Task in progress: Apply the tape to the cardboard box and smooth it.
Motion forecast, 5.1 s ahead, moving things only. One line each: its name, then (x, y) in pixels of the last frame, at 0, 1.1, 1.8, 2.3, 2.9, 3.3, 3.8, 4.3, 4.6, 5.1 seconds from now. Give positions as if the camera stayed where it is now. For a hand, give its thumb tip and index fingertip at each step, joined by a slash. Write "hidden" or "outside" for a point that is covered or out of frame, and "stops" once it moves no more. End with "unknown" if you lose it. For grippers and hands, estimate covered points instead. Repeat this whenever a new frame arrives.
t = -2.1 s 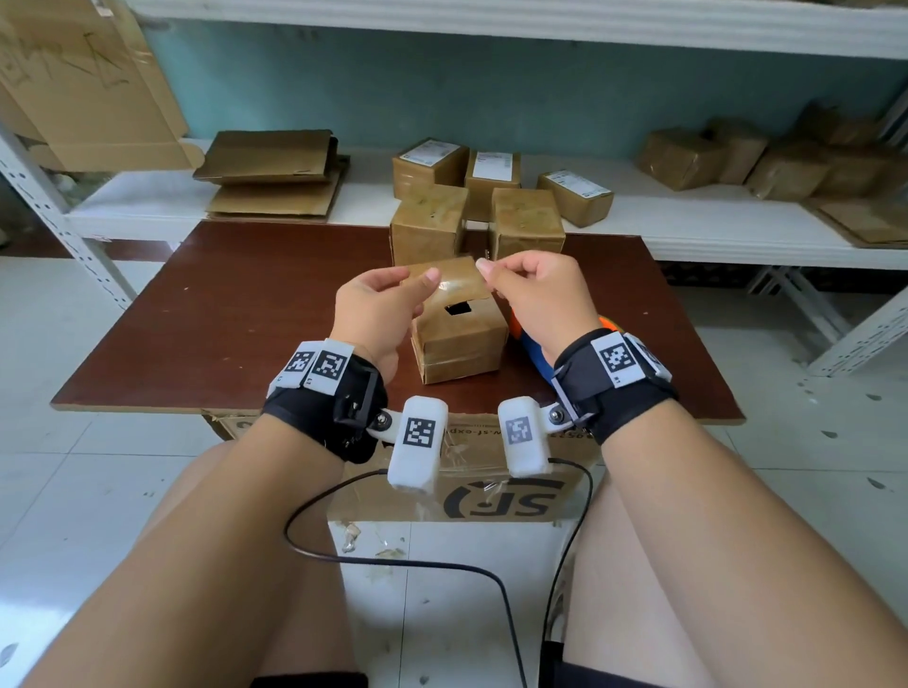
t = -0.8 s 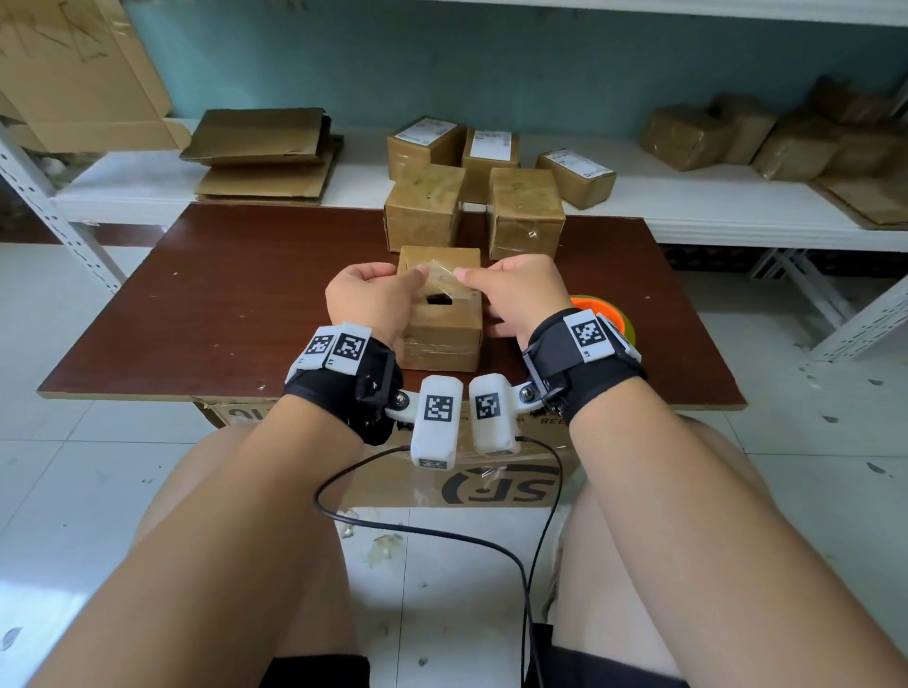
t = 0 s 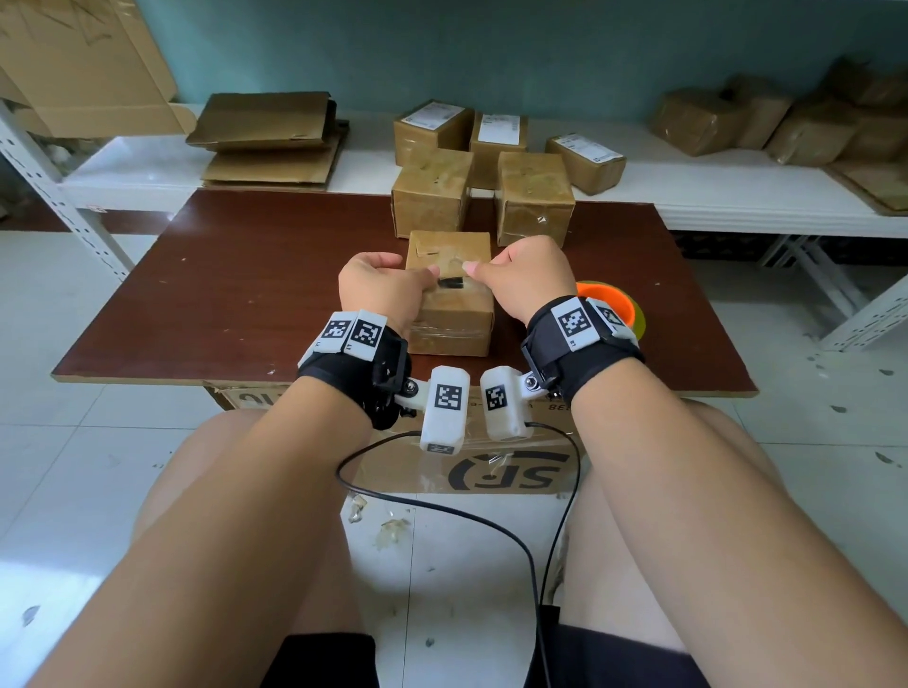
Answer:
small cardboard box with black mark: (451, 295) (451, 295) (448, 196) (464, 197) (449, 202) (432, 208) (417, 188) (436, 195) (451, 201) (426, 252)
left hand: (438, 267)/(401, 261) (437, 265)/(400, 260) (422, 235)/(428, 192) (429, 216)/(451, 195) (416, 214)/(440, 198) (431, 202)/(421, 211) (448, 217)/(397, 206) (394, 195)/(408, 266) (413, 201)/(439, 240) (377, 220)/(386, 262)
right hand: (466, 261)/(490, 282) (469, 268)/(489, 284) (471, 220)/(469, 223) (452, 212)/(508, 204) (458, 206)/(492, 210) (490, 203)/(485, 229) (437, 207)/(475, 166) (422, 214)/(480, 176) (455, 198)/(483, 186) (480, 227)/(492, 277)

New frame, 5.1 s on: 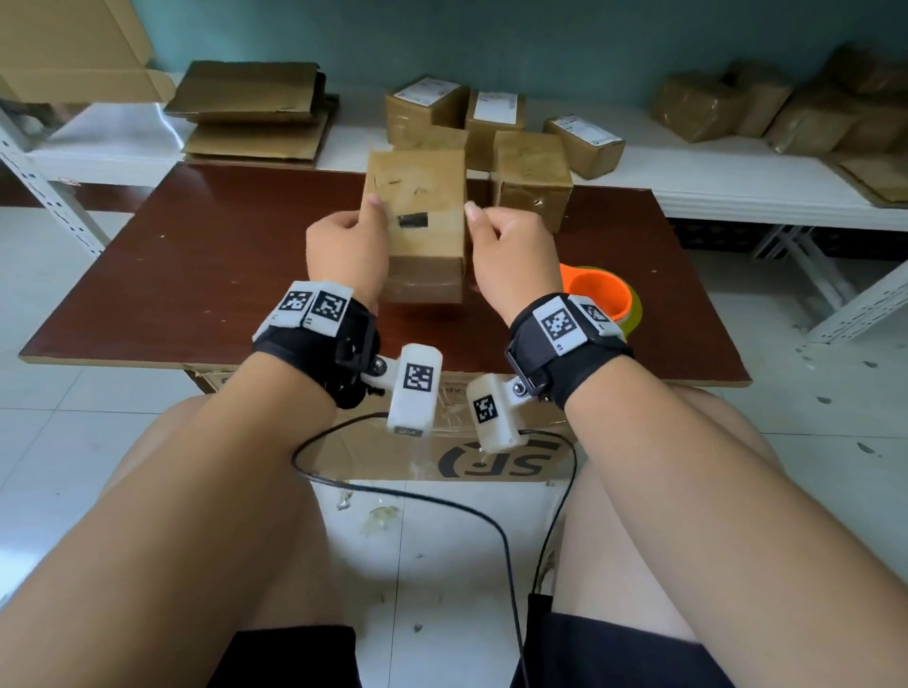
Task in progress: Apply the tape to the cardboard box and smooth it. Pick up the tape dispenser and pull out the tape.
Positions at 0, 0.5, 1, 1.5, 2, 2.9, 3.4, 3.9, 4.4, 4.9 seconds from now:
small cardboard box with black mark: (418, 226) (430, 313) stops
blue and orange tape dispenser: (596, 295) (596, 295) (576, 288) (545, 200) (478, 198) (474, 231) (477, 243) (470, 261) (501, 274) (510, 284)
left hand: (367, 196)/(376, 241) (391, 211)/(408, 194) (514, 249)/(534, 251) (460, 206)/(473, 195) (397, 159)/(446, 203) (417, 177)/(434, 193) (419, 182)/(438, 205) (405, 202)/(426, 225) (409, 210)/(422, 232) (418, 220)/(427, 239)
right hand: (475, 206)/(486, 259) (490, 258)/(494, 234) (516, 316)/(574, 300) (555, 197)/(565, 244) (520, 165)/(469, 182) (468, 213)/(547, 255) (466, 227)/(545, 265) (455, 256)/(536, 284) (484, 275)/(556, 299) (489, 281)/(563, 303)

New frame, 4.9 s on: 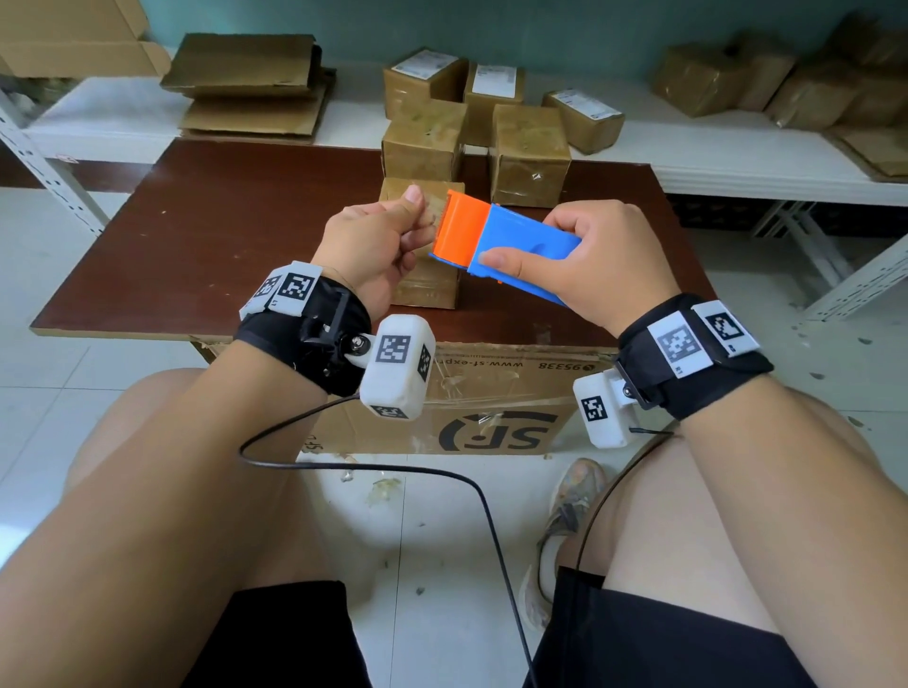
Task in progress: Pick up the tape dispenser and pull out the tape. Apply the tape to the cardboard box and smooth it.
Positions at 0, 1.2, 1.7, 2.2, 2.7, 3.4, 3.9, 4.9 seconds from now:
blue and orange tape dispenser: (506, 244) (525, 213) (521, 202) (576, 200) (512, 245) stops
piece of clear tape: hidden hidden hidden (469, 192) (447, 202) (439, 225) (437, 201) (419, 190)
left hand: (417, 191)/(426, 209) (467, 187)/(473, 181) (466, 180)/(476, 175) (466, 183)/(474, 179) (439, 189)/(442, 188) (417, 192)/(427, 181) (426, 182)/(425, 191) (402, 185)/(382, 194)
right hand: (487, 247)/(559, 270) (504, 210)/(574, 248) (500, 200)/(570, 243) (559, 192)/(619, 232) (497, 188)/(495, 225) (447, 216)/(450, 227) (452, 183)/(453, 186) (432, 171)/(433, 183)

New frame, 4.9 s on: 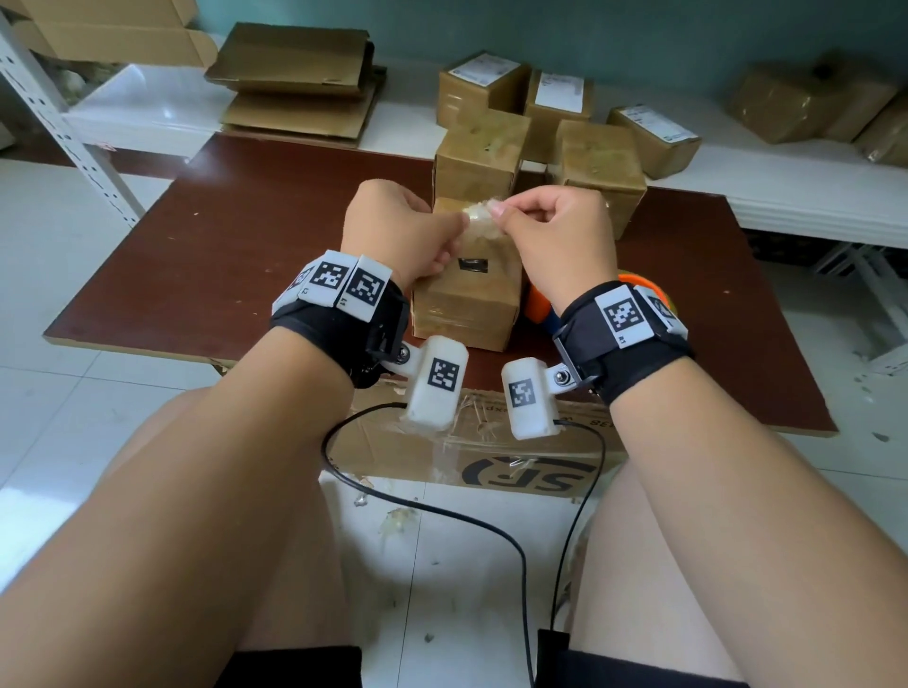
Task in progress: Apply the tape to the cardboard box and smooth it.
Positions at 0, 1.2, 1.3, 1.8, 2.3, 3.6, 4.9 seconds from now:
small cardboard box with black mark: (470, 284) (470, 284) (470, 284) (482, 210) (483, 198) (460, 283) (461, 317)
blue and orange tape dispenser: (589, 301) (589, 301) (589, 301) (589, 301) (589, 301) (589, 301) (614, 195)
piece of clear tape: (478, 218) (477, 230) (474, 229) (467, 199) (474, 194) hidden hidden
left hand: (461, 211)/(434, 218) (473, 217)/(446, 248) (471, 214)/(449, 251) (452, 182)/(457, 196) (445, 176)/(453, 201) (449, 233)/(439, 251) (511, 151)/(469, 171)
right hand: (496, 200)/(496, 213) (479, 216)/(499, 231) (479, 214)/(526, 195) (480, 175)/(533, 150) (466, 169)/(535, 129) (456, 248)/(510, 219) (694, 115)/(592, 154)

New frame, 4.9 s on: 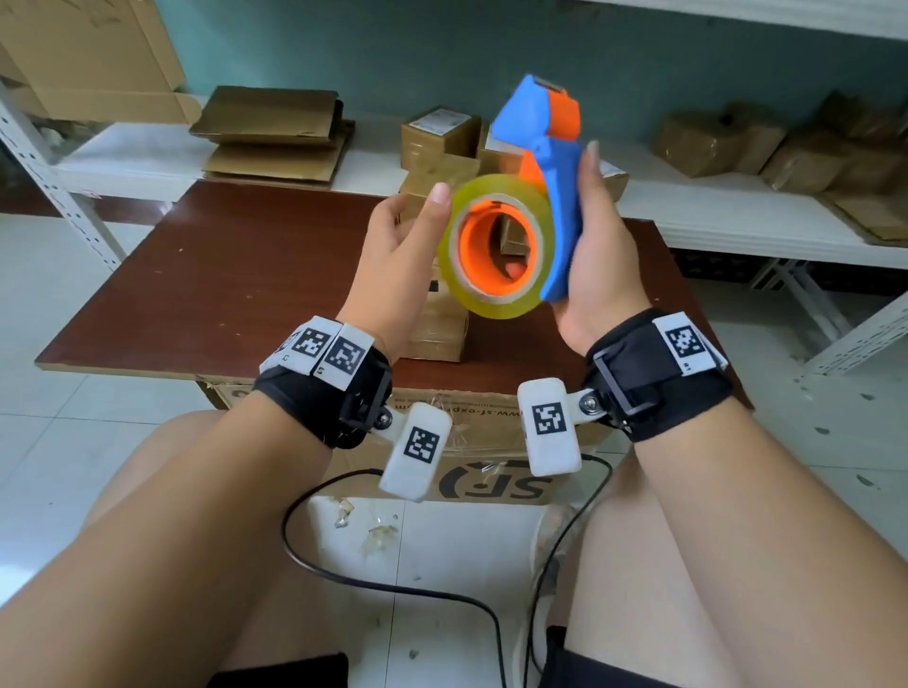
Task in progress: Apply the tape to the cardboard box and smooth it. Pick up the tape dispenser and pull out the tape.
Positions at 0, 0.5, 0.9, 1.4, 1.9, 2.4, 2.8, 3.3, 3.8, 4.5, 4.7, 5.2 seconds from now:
blue and orange tape dispenser: (522, 210) (449, 192) (454, 226) (442, 226) (453, 226) (449, 259) (478, 277) (495, 288) (499, 301) (536, 286) (541, 275) (537, 266)
left hand: (447, 181)/(421, 201) (373, 165)/(429, 209) (376, 195)/(433, 239) (365, 209)/(424, 236) (351, 176)/(405, 206) (393, 202)/(407, 219) (411, 235)/(412, 232) (427, 240)/(402, 235) (417, 251)/(376, 252) (500, 280)/(480, 247) (524, 282)/(518, 251) (497, 244)/(482, 242)
right hand: (582, 152)/(516, 184) (466, 153)/(432, 186) (485, 165)/(436, 199) (457, 169)/(419, 212) (444, 191)/(471, 264) (428, 271)/(519, 297) (458, 298)/(548, 312) (478, 308)/(566, 326) (483, 320)/(578, 335) (506, 293)/(589, 322) (516, 274)/(591, 310) (506, 259)/(578, 296)

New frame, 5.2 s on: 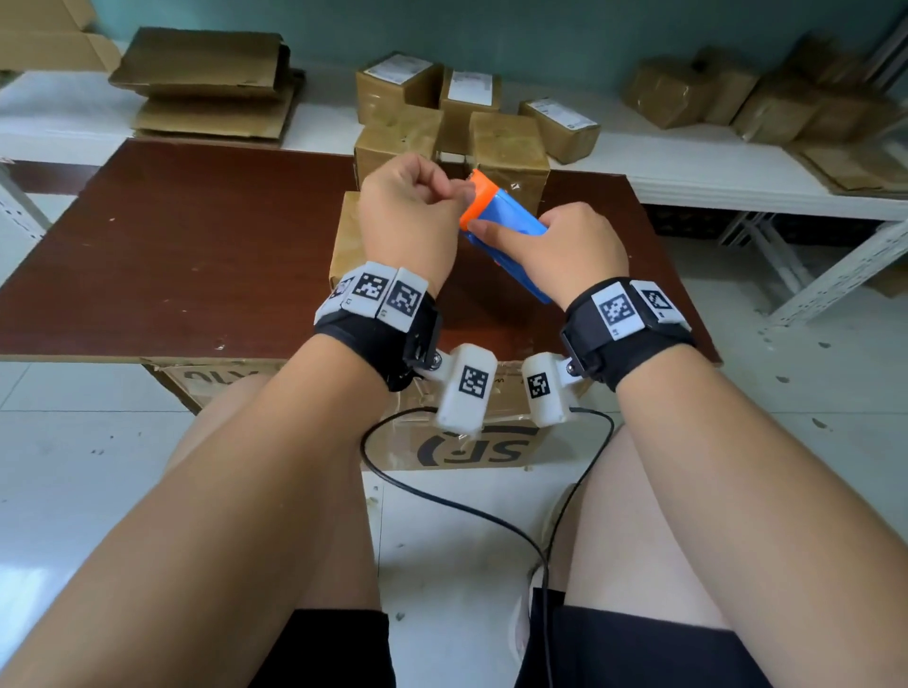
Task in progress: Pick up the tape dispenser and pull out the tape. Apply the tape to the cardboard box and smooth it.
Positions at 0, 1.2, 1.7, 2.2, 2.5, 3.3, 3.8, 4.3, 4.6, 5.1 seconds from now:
small cardboard box with black mark: (349, 244) (349, 244) (349, 244) (349, 244) (349, 244) (398, 273) (396, 285) (383, 281) stops
blue and orange tape dispenser: (505, 224) (472, 290) stops
piece of clear tape: hidden (385, 204) (367, 206) (377, 194) (383, 172) (391, 207) (400, 195) (395, 183) (380, 183) (381, 199)
left hand: (461, 201)/(443, 198) (376, 193)/(363, 161) (359, 203)/(337, 181) (335, 158)/(312, 151) (331, 168)/(341, 132) (374, 218)/(373, 236) (379, 227)/(349, 247) (393, 233)/(315, 232) (393, 230)/(327, 227) (368, 223)/(338, 220)
right hand: (471, 217)/(549, 255) (443, 166)/(423, 207) (375, 205)/(384, 206) (397, 185)/(409, 196) (402, 170)/(409, 181) (407, 200)/(415, 212) (411, 195)/(418, 203) (403, 189)/(410, 198) (392, 195)/(399, 204) (390, 201)/(399, 210)

